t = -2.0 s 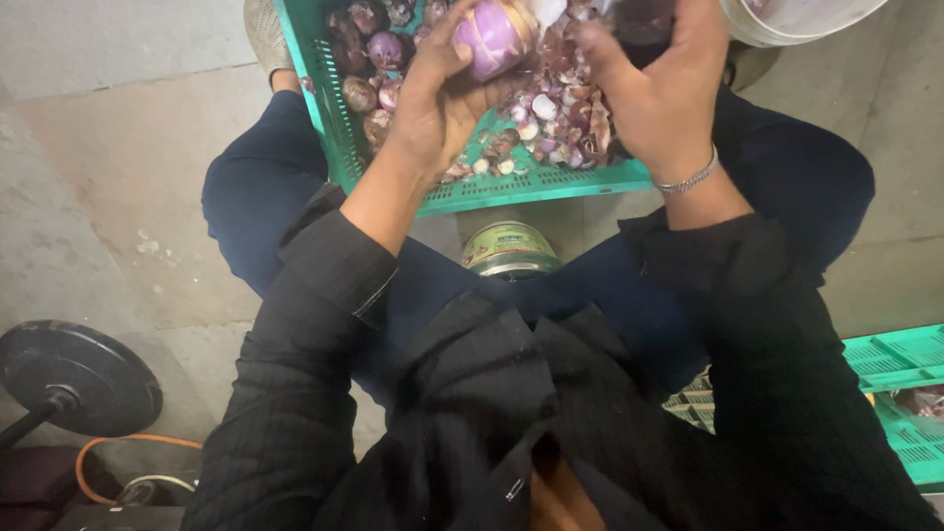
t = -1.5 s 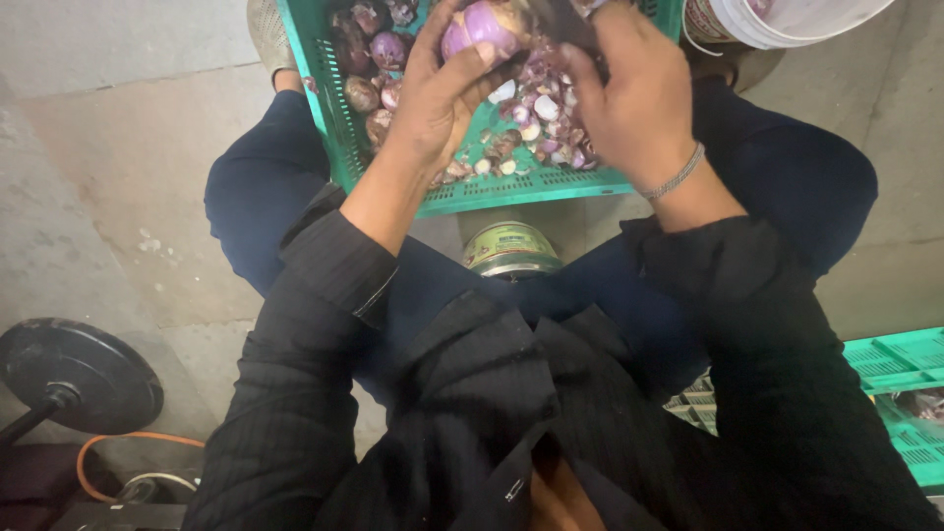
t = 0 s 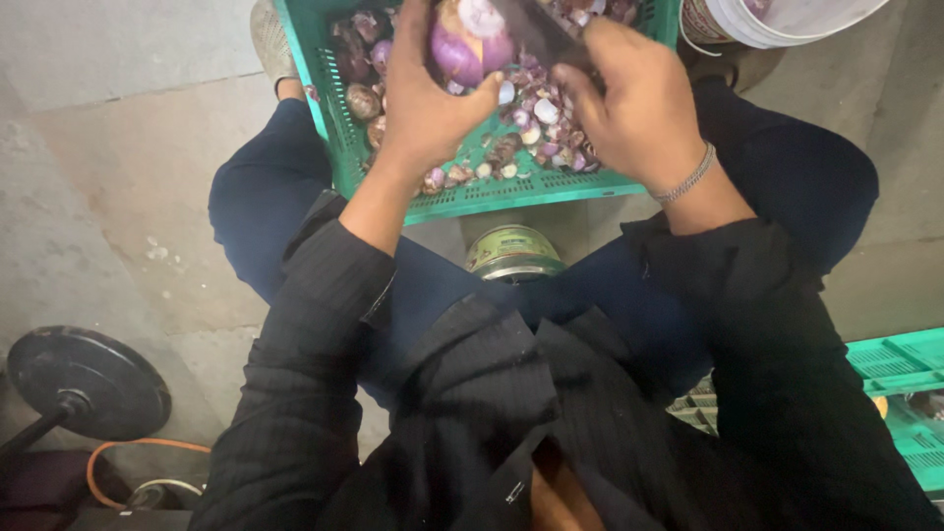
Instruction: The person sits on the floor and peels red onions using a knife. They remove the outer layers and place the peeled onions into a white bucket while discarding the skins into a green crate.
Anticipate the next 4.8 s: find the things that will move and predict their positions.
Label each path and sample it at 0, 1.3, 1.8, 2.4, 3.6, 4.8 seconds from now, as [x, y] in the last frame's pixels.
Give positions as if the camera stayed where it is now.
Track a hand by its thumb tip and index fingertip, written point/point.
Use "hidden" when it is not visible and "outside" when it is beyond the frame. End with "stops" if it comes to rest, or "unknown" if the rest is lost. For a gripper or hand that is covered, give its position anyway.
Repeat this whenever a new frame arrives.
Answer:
large red onion: [472, 41] [488, 34] [502, 39] [502, 45] [461, 29] [457, 25]
black-handled kitchen knife: [543, 31] [605, 30] [605, 29] [637, 25] [544, 31] [555, 25]
left hand: [494, 78]/outside [483, 62]/outside [498, 67]/outside [473, 70]/[498, 4] [498, 67]/outside [483, 64]/outside
right hand: [563, 70]/[588, 56] [572, 51]/[599, 17] [550, 60]/[595, 6] [587, 15]/outside [565, 63]/[587, 54] [559, 54]/[571, 28]

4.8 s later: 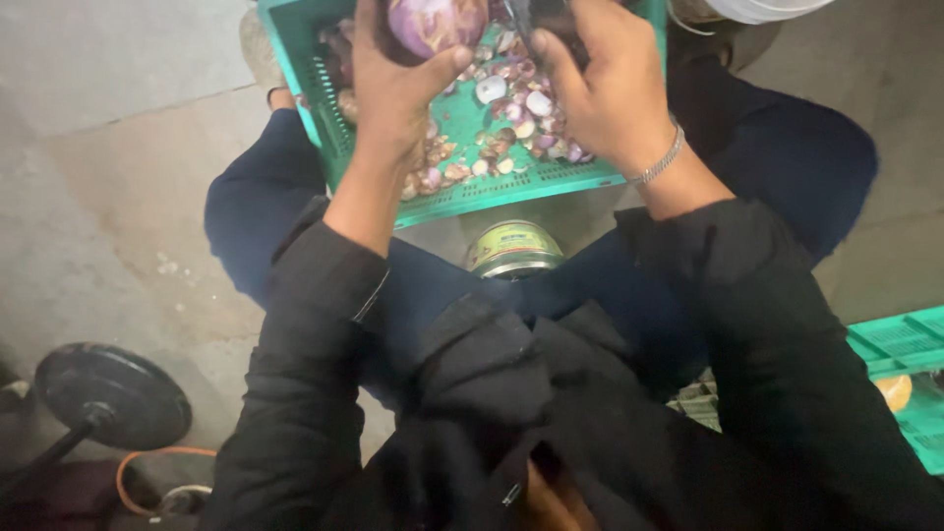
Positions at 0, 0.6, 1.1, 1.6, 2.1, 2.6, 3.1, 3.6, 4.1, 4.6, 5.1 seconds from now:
large red onion: [438, 21] [472, 30] [475, 34] [475, 35] [455, 12] [467, 19] [447, 14] [446, 1] [453, 7] [465, 28] [473, 53]
black-handled kitchen knife: [537, 15] [564, 21] [573, 23] [575, 21] [629, 8] [540, 11] outside [521, 8] [539, 8] [533, 25] [543, 32]
left hand: [467, 59]/outside [496, 78]/outside [502, 78]/outside [492, 73]/outside [424, 38]/outside [461, 53]/outside [445, 43]/outside [436, 27]/outside [417, 23]/outside [409, 5]/outside [416, 13]/[468, 12]
right hand: [543, 44]/[553, 16] [522, 49]/[545, 11] [527, 40]/[555, 4] [535, 37]/[554, 7] [569, 19]/outside [530, 39]/outside [519, 39]/outside [527, 43]/outside [531, 39]/outside [522, 54]/[539, 18] [497, 95]/[534, 17]

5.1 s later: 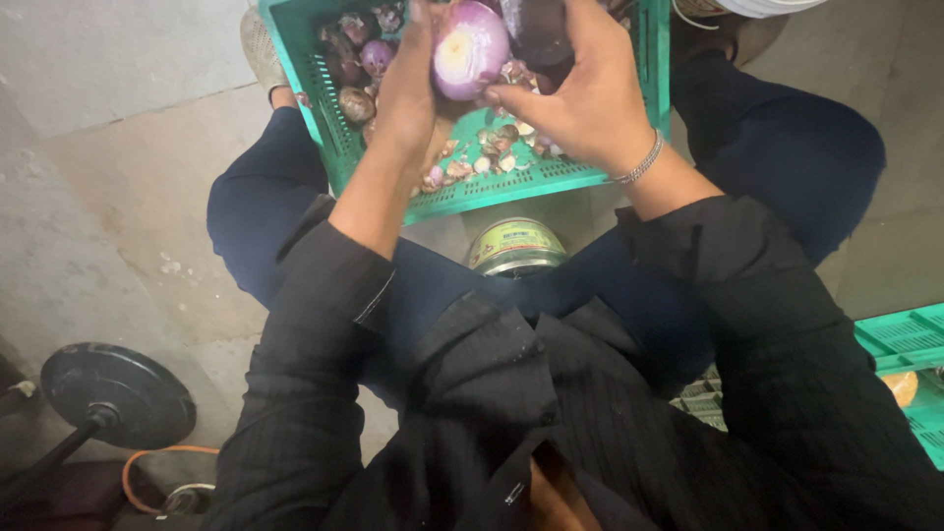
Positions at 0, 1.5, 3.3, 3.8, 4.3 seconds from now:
large red onion: [470, 52] [473, 55] [447, 48] [461, 59] [442, 42]
black-handled kitchen knife: [538, 30] [586, 21] [588, 30] [550, 42] [573, 35]
left hand: [412, 13]/[466, 12] [501, 100]/[459, 2] [391, 8]/[467, 17] [400, 17]/[482, 43] [380, 16]/[453, 9]
right hand: [493, 93]/[528, 15] [549, 43]/[568, 2] [563, 52]/[582, 15] [515, 80]/[536, 29] [544, 59]/[557, 24]

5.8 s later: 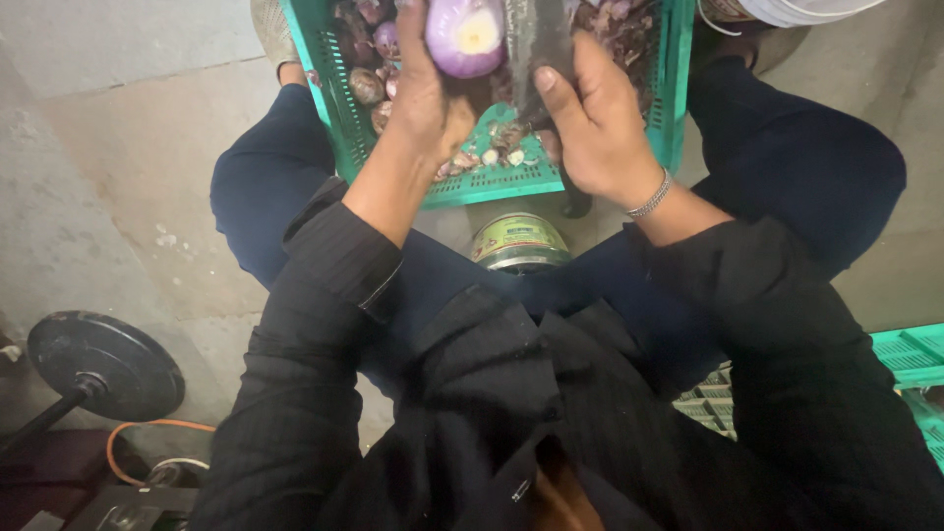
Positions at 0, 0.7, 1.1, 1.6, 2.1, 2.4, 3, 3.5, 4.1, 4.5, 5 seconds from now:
large red onion: [466, 34] [451, 26] [457, 20] [465, 15] [498, 25] [487, 19] [471, 13] [494, 39] [494, 40] [485, 41] [499, 35]
black-handled kitchen knife: [540, 55] [511, 70] [504, 76] [504, 76] [544, 87] [554, 76] [549, 49] [545, 27] [584, 30] [570, 24] [573, 20]
left hand: outside [388, 3]/outside [398, 2]/outside [422, 5]/outside [504, 51]/outside [507, 43]/outside [427, 10]/outside [525, 81]/[484, 1] [522, 67]/[476, 6] [514, 65]/[468, 5] [504, 83]/outside
right hand: [542, 70]/[530, 60] [516, 102]/[498, 89] [509, 103]/[493, 98] [513, 97]/[501, 115] [558, 56]/[539, 105] [576, 61]/[563, 124] [604, 26]/outside [563, 64]/[570, 41] [568, 48]/[580, 13] [577, 48]/[584, 22] [582, 44]/[591, 20]

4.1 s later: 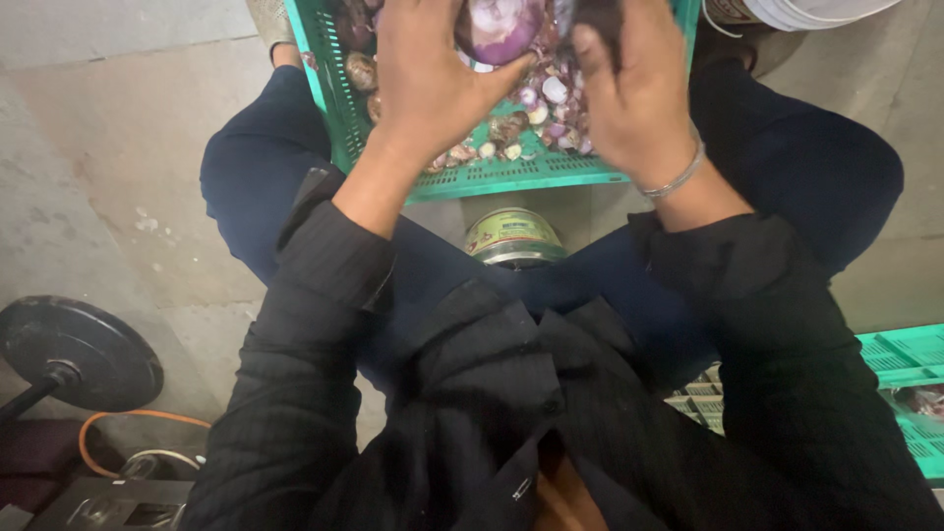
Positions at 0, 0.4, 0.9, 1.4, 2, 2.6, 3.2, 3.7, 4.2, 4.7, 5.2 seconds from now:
large red onion: [499, 25] [488, 26] [503, 20] [473, 16] [471, 5] outside [541, 11] [562, 51] [544, 61] [502, 8] [527, 18]
black-handled kitchen knife: [593, 18] [577, 11] [581, 8] [558, 13] [559, 7] outside [650, 9] [658, 20] outside outside outside
left hand: [525, 55]/outside [516, 52]/outside [507, 71]/outside [506, 49]/outside [494, 48]/outside [507, 40]/outside [552, 56]/outside [564, 101]/[560, 4] [555, 113]/[543, 15] [539, 46]/outside [554, 77]/outside
right hand: [575, 36]/outside [584, 36]/[592, 9] [588, 33]/[599, 8] [582, 49]/[591, 25] [579, 45]/[584, 6] [568, 32]/outside [600, 38]/outside [599, 85]/outside [595, 49]/outside [585, 58]/[596, 12] [561, 86]/outside

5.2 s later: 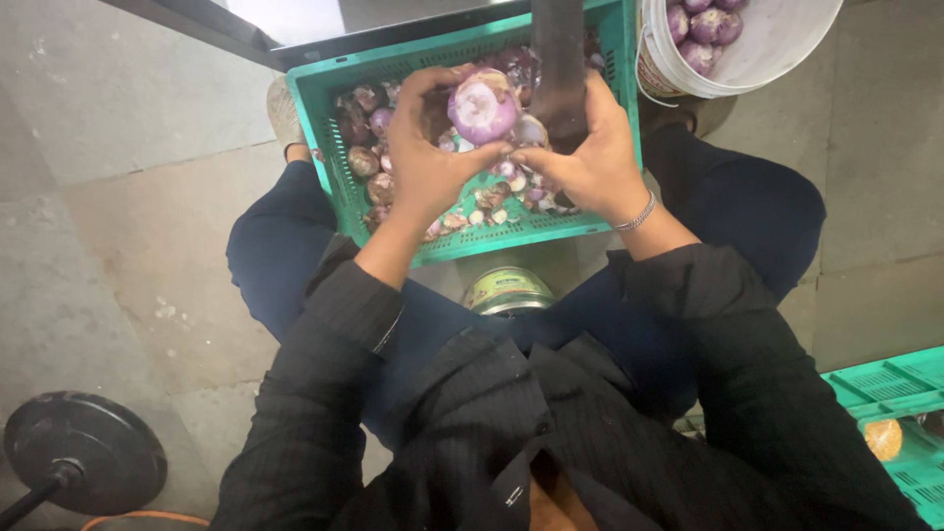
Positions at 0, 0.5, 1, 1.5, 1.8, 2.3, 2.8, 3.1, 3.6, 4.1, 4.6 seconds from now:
large red onion: [484, 106] [494, 112] [481, 121] [425, 126] [408, 134] [394, 108] [391, 107] [383, 114] [457, 93] [471, 120] [461, 115]
black-handled kitchen knife: [558, 71] [597, 63] [651, 54] [622, 66] [554, 97] [525, 98] [489, 137] [494, 149] [538, 115] [533, 111] [509, 110]
left hand: [509, 147]/[461, 75] [516, 155]/[479, 78] [471, 156]/[476, 70] [380, 80]/[443, 106] [360, 70]/[430, 121] [350, 83]/[418, 81] [379, 97]/[408, 91] [382, 125]/[400, 121] [427, 89]/[431, 85] [441, 84]/[473, 90] [413, 83]/[466, 90]
right hand: [515, 154]/[545, 83] [536, 120]/[578, 64] [580, 80]/[629, 52] [559, 136]/[595, 86] [524, 173]/[529, 140] [523, 166]/[530, 164] [545, 195]/[540, 195] [557, 200]/[554, 198] [518, 179]/[536, 125] [501, 162]/[523, 107] [514, 141]/[506, 127]

